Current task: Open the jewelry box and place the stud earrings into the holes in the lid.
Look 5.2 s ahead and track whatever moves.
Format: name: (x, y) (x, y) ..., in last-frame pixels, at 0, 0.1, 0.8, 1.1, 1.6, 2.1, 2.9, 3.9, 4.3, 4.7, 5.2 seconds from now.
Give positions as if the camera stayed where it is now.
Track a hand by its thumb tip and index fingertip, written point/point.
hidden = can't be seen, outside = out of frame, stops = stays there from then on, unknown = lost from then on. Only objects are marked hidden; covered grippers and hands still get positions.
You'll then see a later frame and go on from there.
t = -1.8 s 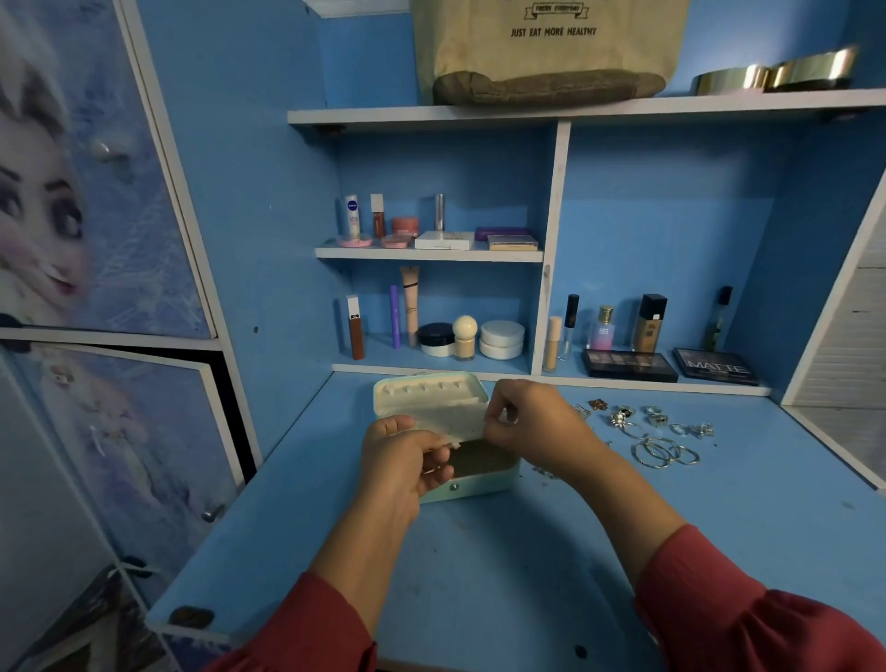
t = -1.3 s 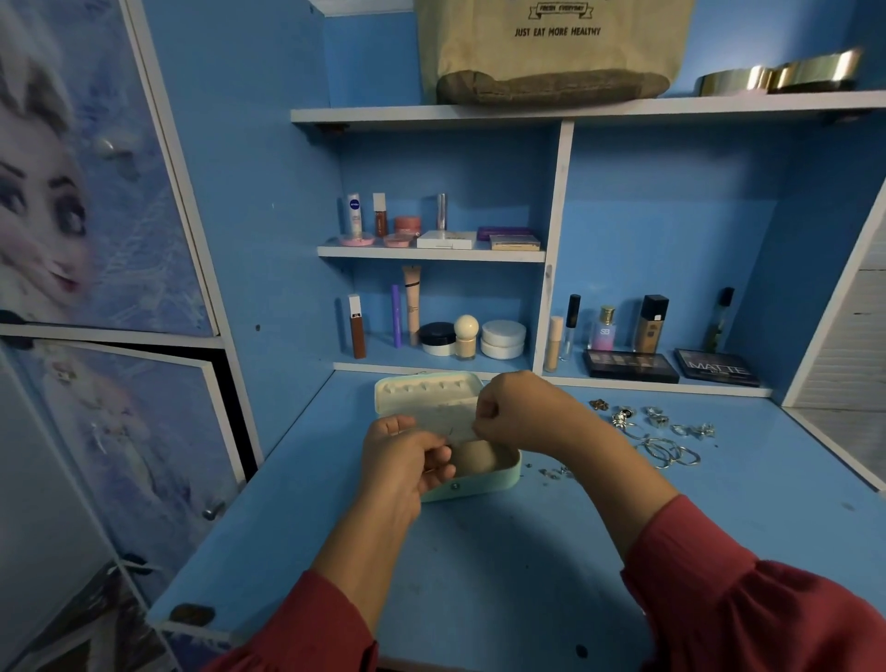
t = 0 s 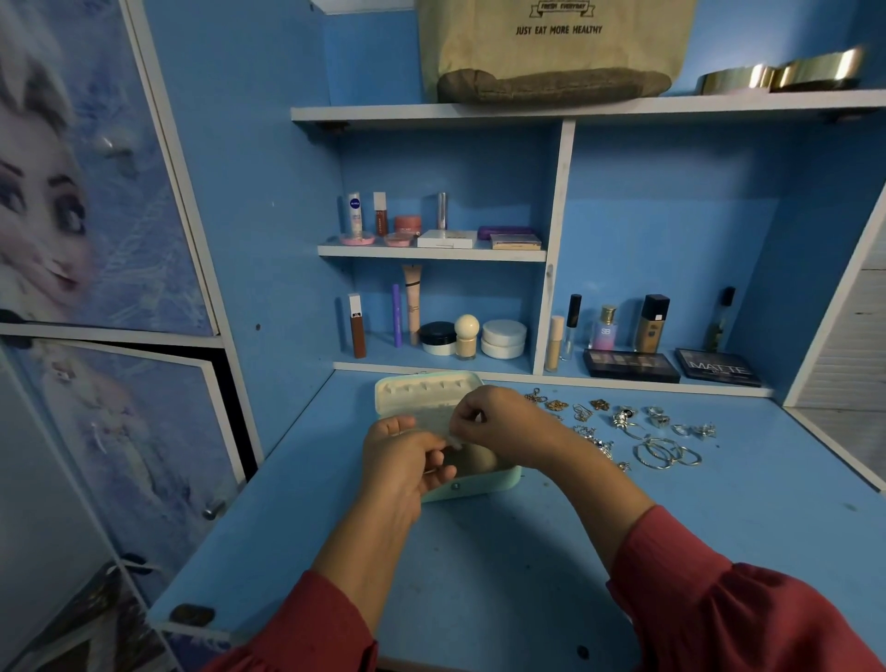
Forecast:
mint green jewelry box: (453, 450) (453, 450) (454, 449) (455, 450) (454, 447) (453, 441) (442, 430) stops
silver star stud earring: hidden hidden hidden hidden hidden (585, 477) (585, 477) (573, 450) (518, 410) (480, 420) (497, 416)
left hand: (443, 443)/(422, 416) (444, 444)/(421, 417) (442, 448)/(420, 419) (434, 450)/(418, 421) (431, 455)/(416, 425) (425, 444)/(416, 406) (375, 384)/(379, 375) (377, 397)/(379, 386) stops
right hand: (453, 423)/(454, 430) (452, 425)/(452, 431) (454, 430)/(448, 428) (453, 428)/(448, 431) (449, 430)/(441, 431) (533, 395)/(518, 400) (574, 442)/(570, 444) (571, 443)/(573, 444) (520, 413)/(517, 419) (482, 416)/(482, 418) (501, 413)/(498, 413)

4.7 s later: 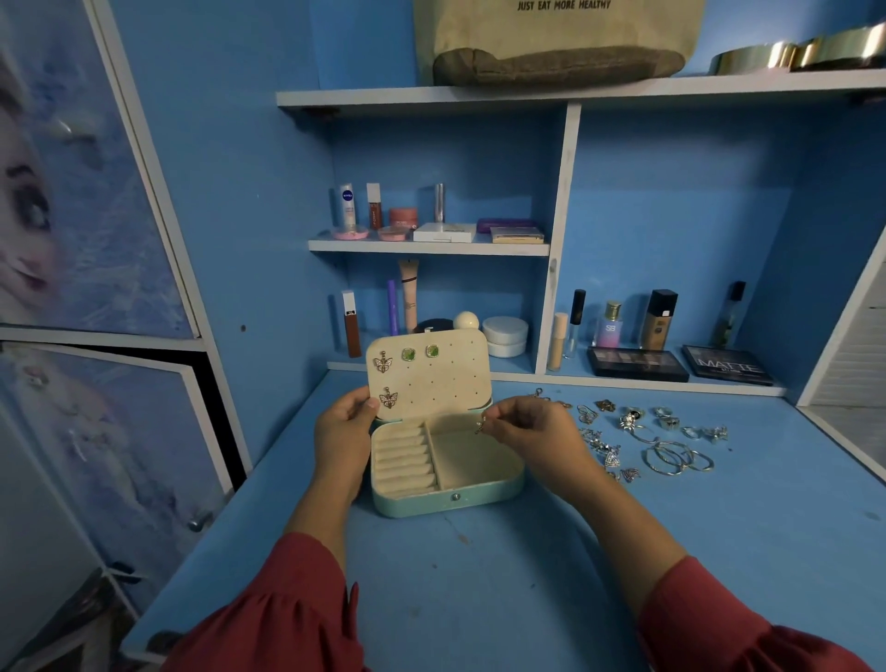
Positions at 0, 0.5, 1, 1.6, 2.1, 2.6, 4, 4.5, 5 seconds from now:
silver star stud earring: (480, 425) (499, 420) (479, 385) (451, 355) (454, 355) (458, 352) (452, 349) stops
right hand: (483, 421)/(483, 423) (503, 417)/(500, 417) (483, 384)/(483, 382) (460, 358)/(476, 352) (464, 360)/(454, 350) (466, 347)/(460, 342) (467, 347)/(461, 347) (462, 344)/(464, 347) (463, 344)/(459, 327)

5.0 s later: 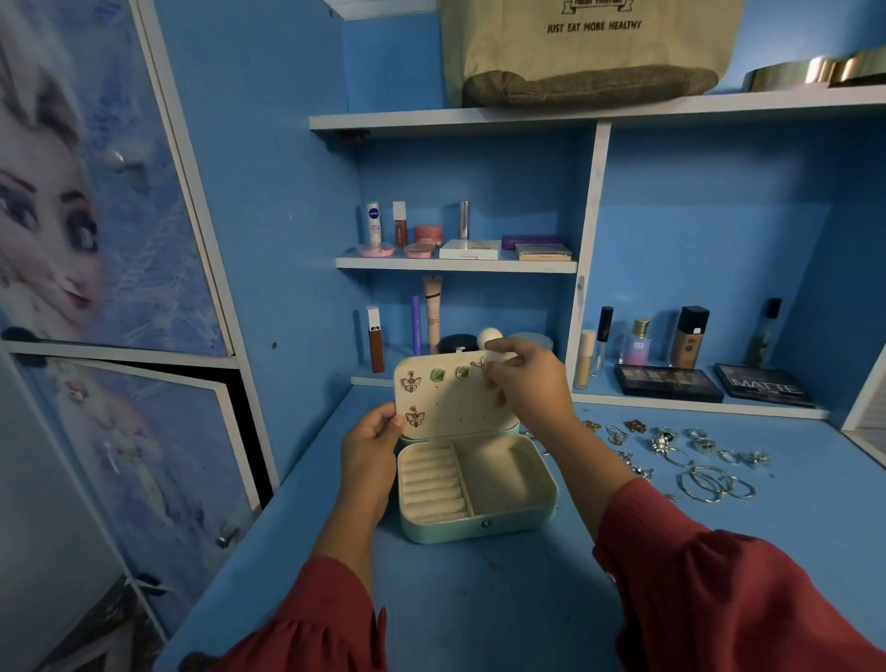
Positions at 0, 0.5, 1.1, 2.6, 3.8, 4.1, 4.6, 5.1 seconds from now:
mint green jewelry box: (468, 452) (468, 453) (469, 460) (473, 469) (466, 468) (438, 464) (483, 475) (485, 475)
left hand: (398, 417)/(409, 402) (399, 416)/(410, 403) (402, 430)/(409, 416) (413, 414)/(425, 411) (585, 517)/(576, 519) (551, 453)/(544, 459) (514, 427)/(525, 425) (512, 439)/(529, 440)
right hand: (490, 362)/(486, 345) (499, 348)/(490, 347) (501, 370)/(500, 371) (536, 448)/(518, 420) stops

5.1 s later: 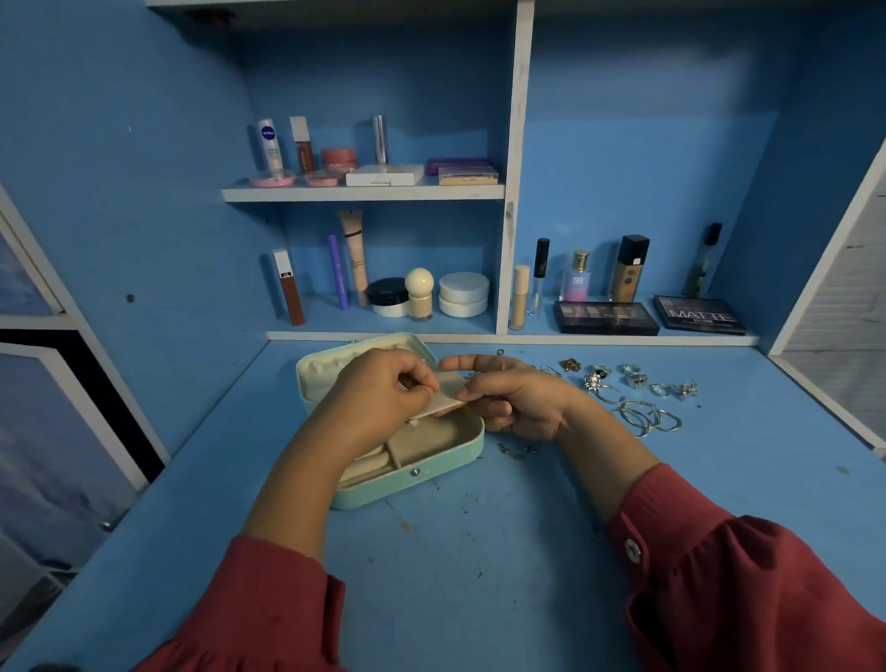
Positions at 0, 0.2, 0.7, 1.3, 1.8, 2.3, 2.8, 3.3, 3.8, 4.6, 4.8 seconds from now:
mint green jewelry box: (403, 430) (402, 430) (402, 431) (403, 431) (402, 432) (398, 432) (397, 435) (392, 427) (389, 420) (386, 406) (387, 404)
left hand: (429, 390)/(445, 390) (425, 388)/(441, 390) (429, 388)/(443, 394) (430, 390)/(443, 396) (423, 386)/(434, 391) (426, 387)/(437, 392) (425, 401)/(431, 406) (408, 378)/(418, 383) (296, 409)/(325, 385) (306, 384)/(319, 371) (307, 378)/(318, 361)
right hand: (459, 399)/(439, 371) (459, 401)/(439, 371) (459, 401)/(439, 371) (456, 402)/(439, 370) (456, 401)/(438, 370) (459, 403)/(438, 371) (460, 406)/(440, 370) (455, 391)/(448, 373) (461, 378)/(444, 359) (510, 402)/(502, 395) (527, 418)/(521, 411)

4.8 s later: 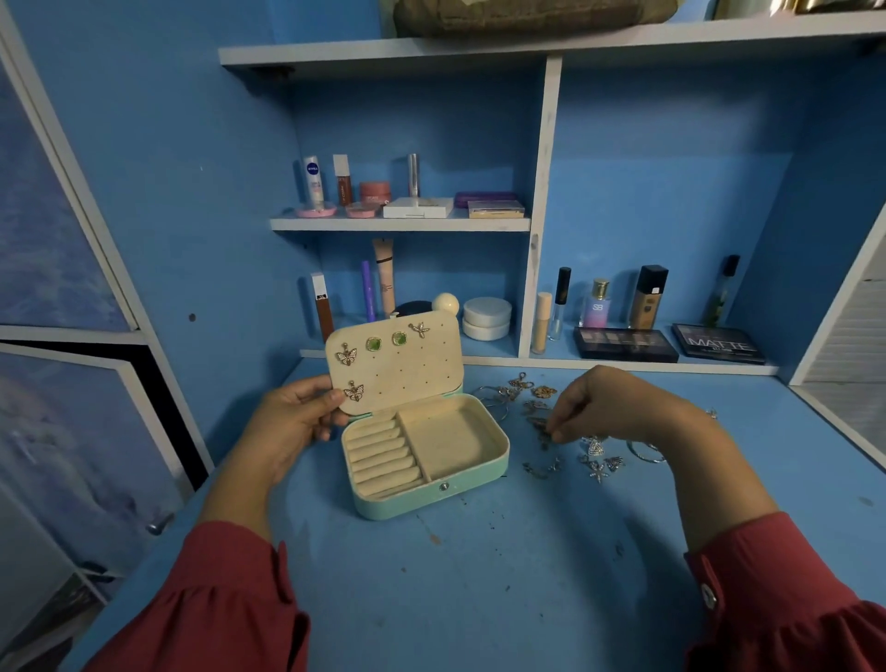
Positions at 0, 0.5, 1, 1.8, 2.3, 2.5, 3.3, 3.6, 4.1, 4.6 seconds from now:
silver star stud earring: (598, 472) (597, 474) (555, 441) (456, 346) (448, 334) (448, 331) (455, 337) hidden hidden hidden
left hand: (342, 394)/(353, 378) (344, 392)/(354, 375) (345, 392)/(353, 375) (346, 389)/(356, 374) (345, 390)/(356, 374) (345, 390)/(356, 374) (347, 397)/(357, 387) (328, 400)/(353, 397) (344, 387)/(364, 379) (533, 459)/(543, 461)
right hand: (551, 439)/(546, 432) (590, 475)/(594, 463) (554, 439)/(557, 436) (460, 353)/(462, 348) (457, 335)/(444, 332) (460, 328)/(449, 324) (464, 308)/(462, 328) (476, 362)/(473, 366) (483, 424)/(492, 402) (496, 423)/(503, 407)

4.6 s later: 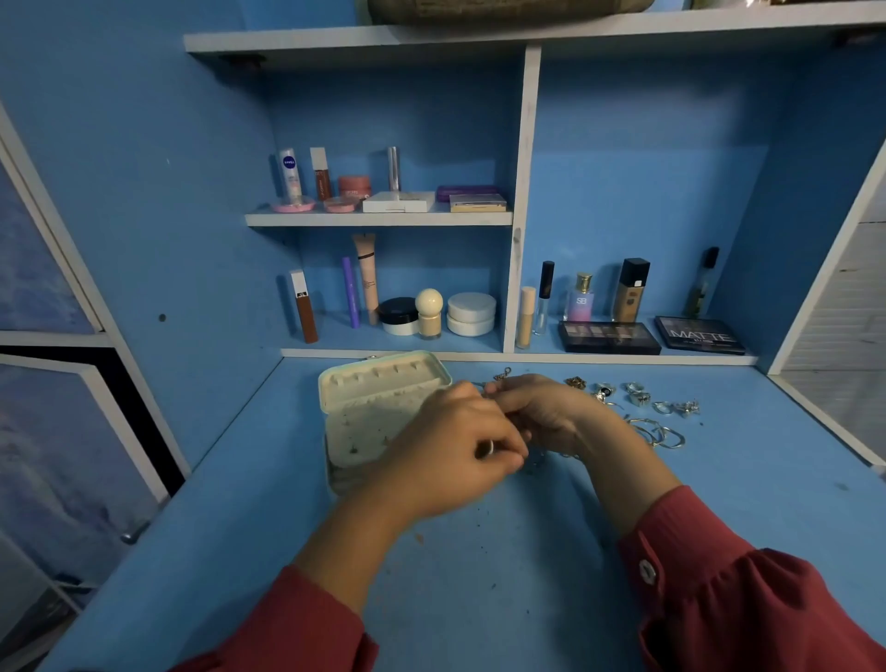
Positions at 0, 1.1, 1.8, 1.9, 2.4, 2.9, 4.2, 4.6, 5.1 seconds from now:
mint green jewelry box: (385, 427) (399, 435) (397, 434) (397, 434) (397, 432) (397, 432) (407, 442) stops
left hand: (517, 455)/(527, 457) (521, 480)/(520, 470) (442, 393)/(440, 383) (445, 394)/(443, 381) (458, 393)/(453, 383) (459, 398)/(459, 391) (462, 407)/(469, 415) (466, 407)/(471, 412) (472, 404)/(475, 409)
right hand: (481, 419)/(487, 403) (475, 414)/(479, 396) (477, 419)/(487, 394) (475, 419)/(486, 393) (475, 420)/(484, 393) (476, 421)/(483, 394) (475, 420)/(483, 392) (473, 421)/(458, 407) (470, 422)/(458, 408)

